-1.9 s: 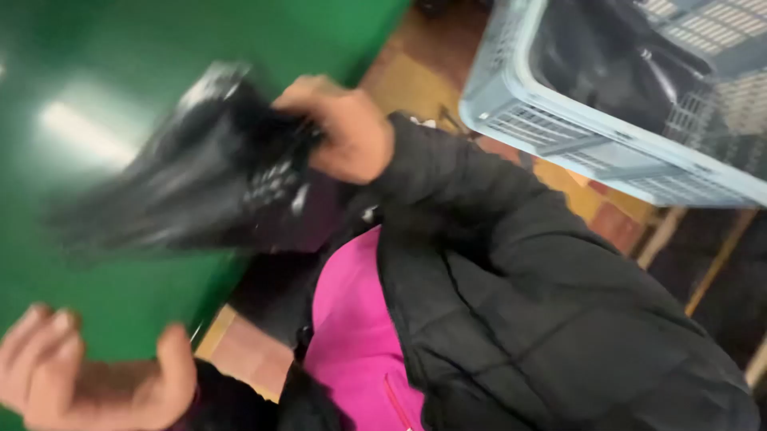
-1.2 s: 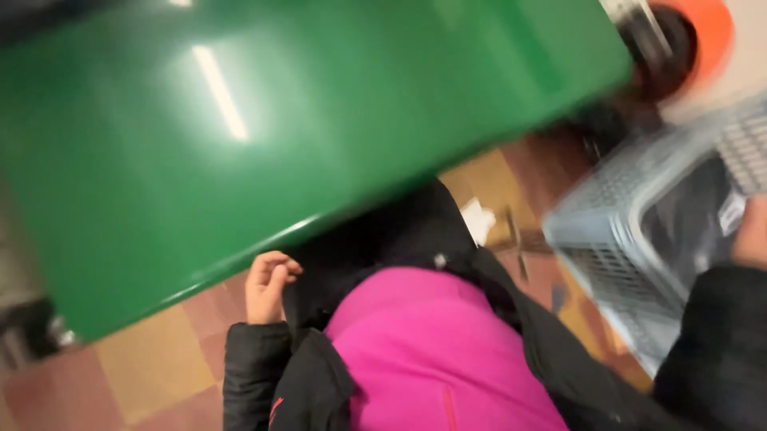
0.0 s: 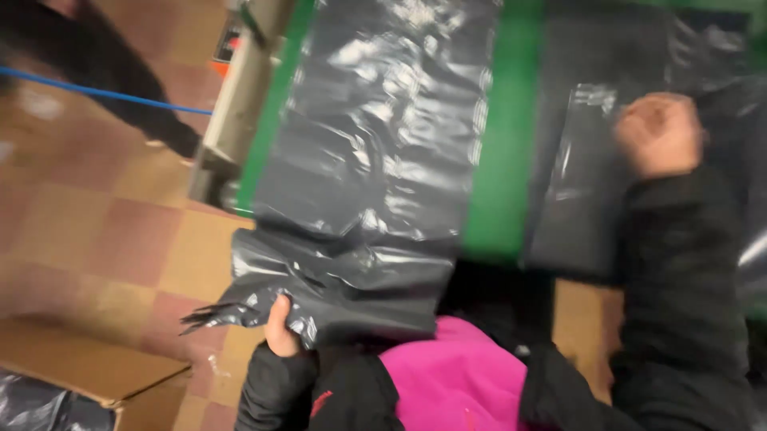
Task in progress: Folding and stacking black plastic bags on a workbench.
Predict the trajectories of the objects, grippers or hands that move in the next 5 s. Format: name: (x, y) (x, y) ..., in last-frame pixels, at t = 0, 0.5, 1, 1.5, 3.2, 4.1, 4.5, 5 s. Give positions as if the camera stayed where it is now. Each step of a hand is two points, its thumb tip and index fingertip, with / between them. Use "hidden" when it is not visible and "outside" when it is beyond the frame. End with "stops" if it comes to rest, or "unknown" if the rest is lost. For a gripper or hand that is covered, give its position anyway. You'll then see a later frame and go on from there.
black plastic bag: (372, 156) (351, 162) (405, 133) (402, 139) (415, 159) (400, 192) (395, 175) (342, 205)
black plastic bag: (605, 150) (558, 137) (558, 137) (558, 137) (558, 137) (558, 137) (558, 137) (595, 207)
left hand: (283, 297)/(307, 279) (228, 326)/(233, 298) (310, 157)/(281, 135) (293, 227)/(282, 227) (302, 110)/(352, 119) (322, 284)/(322, 276) (319, 160)/(326, 180) (463, 164)/(465, 137)
right hand: (634, 137)/(634, 119) (447, 280)/(432, 266) (481, 142)/(488, 144) (486, 167)/(480, 155) unknown

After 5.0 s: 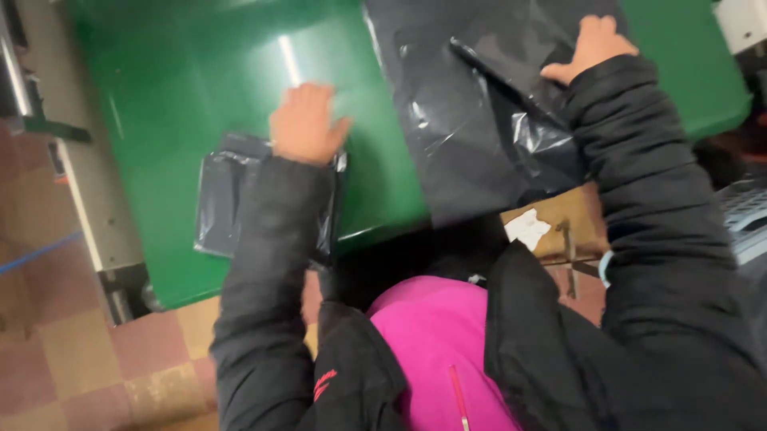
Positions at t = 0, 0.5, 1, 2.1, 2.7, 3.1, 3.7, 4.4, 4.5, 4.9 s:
black plastic bag: (246, 198) (246, 198) (246, 198) (246, 198) (246, 198) (246, 198) (246, 198) (283, 184) stops
black plastic bag: (497, 96) (538, 34) outside (455, 87) (455, 125) (521, 138) (501, 140) (230, 214) (215, 205) (197, 255)
left hand: (343, 121)/(326, 93) (413, 51)/(404, 31) (393, 25)/(373, 1) (339, 54)/(369, 43) (439, 173)/(427, 126) (503, 67)/(499, 109) (500, 72)/(480, 62) (226, 186)/(214, 183) unknown
right hand: (550, 67)/(587, 21) (612, 25)/(614, 4) outside (603, 25)/(598, 12) (478, 169)/(478, 107) (558, 174)/(554, 175) (616, 111)/(613, 96) (305, 124)/(293, 81) (271, 111)/(256, 67) (321, 169)/(319, 140)

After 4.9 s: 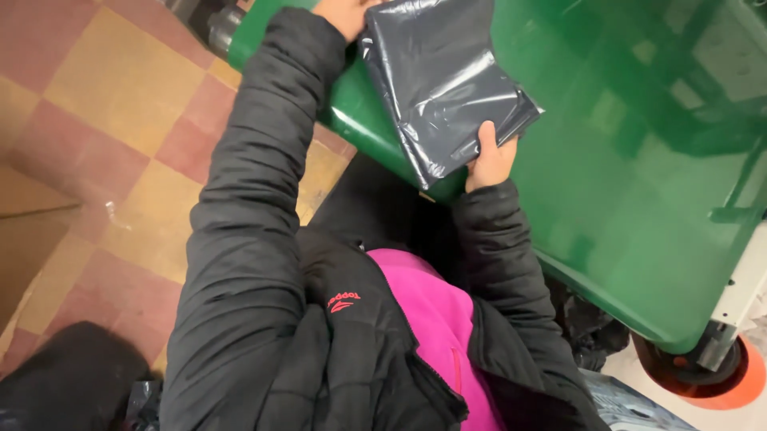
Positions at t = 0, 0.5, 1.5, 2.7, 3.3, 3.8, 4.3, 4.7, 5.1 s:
black plastic bag: (437, 96) (449, 140) hidden hidden hidden hidden hidden hidden hidden
black plastic bag: (446, 81) (453, 132) hidden hidden hidden hidden hidden hidden hidden
black plastic bag: hidden hidden hidden (445, 80) (464, 103) (531, 54) (509, 36) (492, 79) (503, 86)
black plastic bag: hidden hidden hidden (641, 193) (687, 193) stops
left hand: (419, 57)/(414, 22) (427, 65)/(422, 12) (440, 235)/(441, 226) (327, 194)/(341, 190) (271, 217)/(286, 198) outside (350, 74)/(334, 80) (307, 165)/(298, 155) (347, 149)/(334, 126)
right hand: (486, 122)/(503, 101) (491, 155)/(549, 133) unknown

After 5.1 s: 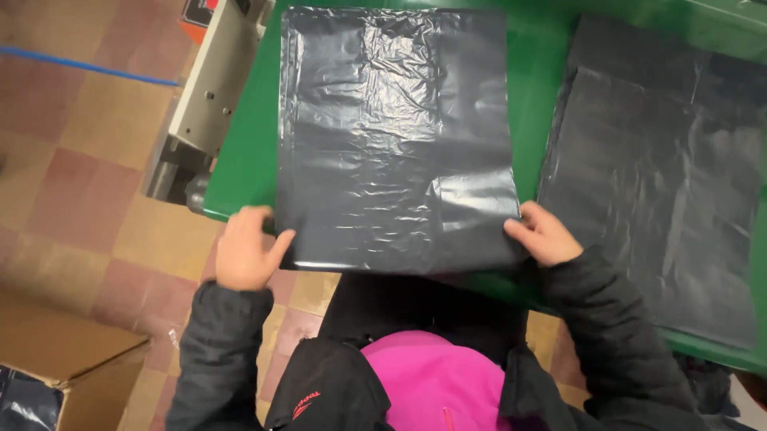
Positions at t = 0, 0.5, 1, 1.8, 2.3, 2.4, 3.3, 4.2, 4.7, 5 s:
black plastic bag: (398, 141) (405, 155) (398, 137) (408, 208) (433, 226) (448, 234) (429, 205) stops
black plastic bag: (659, 180) (659, 180) (659, 180) (659, 180) (659, 180) (659, 180) (628, 226) (624, 216) (596, 221) (576, 215)
left hand: (296, 232)/(278, 217) (410, 159)/(406, 133) (385, 105)/(396, 103) (333, 251)/(311, 212) (354, 284)/(363, 270) (387, 297)/(396, 286) (493, 259)/(479, 245) (562, 321)/(577, 291) (576, 288)/(584, 262) (566, 175)/(564, 194)
right hand: (507, 221)/(504, 207) (471, 70)/(492, 21) (472, 29)/(484, 14) (483, 258)/(479, 240) (415, 308)/(408, 266) (411, 310)/(403, 276) (721, 337)/(764, 352) (742, 181)/(746, 172) (689, 156)/(733, 124) (684, 148)/(714, 131)

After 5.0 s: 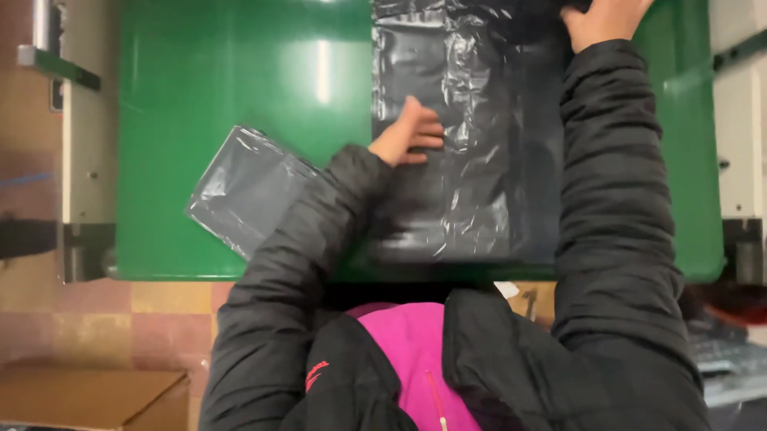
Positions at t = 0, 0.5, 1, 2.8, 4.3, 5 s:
black plastic bag: (252, 192) (252, 192) (252, 192) (253, 190) outside hidden
black plastic bag: (473, 132) (476, 144) (497, 157) (273, 162) outside outside
left hand: (411, 99)/(436, 117) (352, 63)/(381, 68) (436, 224)/(435, 219) (240, 114)/(218, 104) (306, 264)/(300, 253) (299, 273)/(304, 269)
right hand: (565, 18)/outside (591, 193)/(574, 176) (481, 236)/(477, 198) (324, 186)/(344, 151) (649, 411)/(661, 399) (741, 403)/(720, 389)

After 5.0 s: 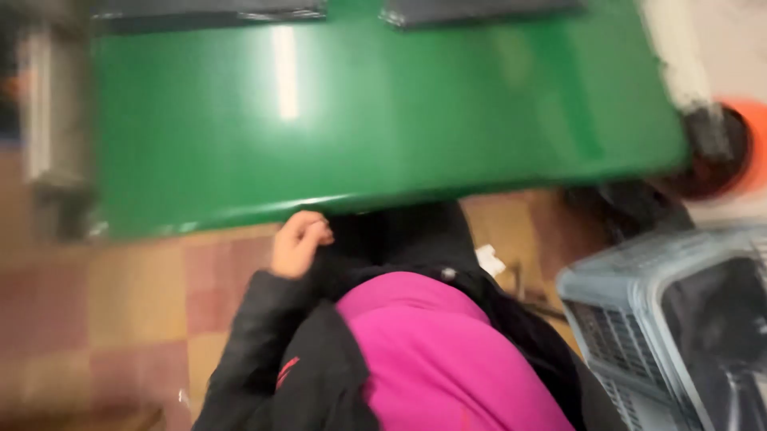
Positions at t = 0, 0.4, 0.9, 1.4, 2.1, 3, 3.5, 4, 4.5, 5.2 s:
black plastic bag: (210, 12) (210, 12) (173, 86) (78, 91) (222, 73) (248, 79) (229, 73) (227, 111) (214, 104) (267, 123)
black plastic bag: (479, 10) (479, 10) outside (521, 31) stops
left hand: (319, 226)/(323, 223) (260, 246)/(268, 232) (225, 261)/(244, 243) (152, 317)/(172, 285) (185, 195)/(162, 205) (258, 86)/(232, 51) (210, 46)/(220, 43) (118, 126)/(156, 113) (238, 238)/(230, 211) (171, 137)/(222, 152)
right hand: (766, 290)/(742, 285) (499, 199)/(469, 195) outside (348, 238)/(315, 212) (375, 75)/(374, 72) outside outside (382, 145)/(365, 142) (304, 206)/(280, 177) (346, 159)/(332, 155)

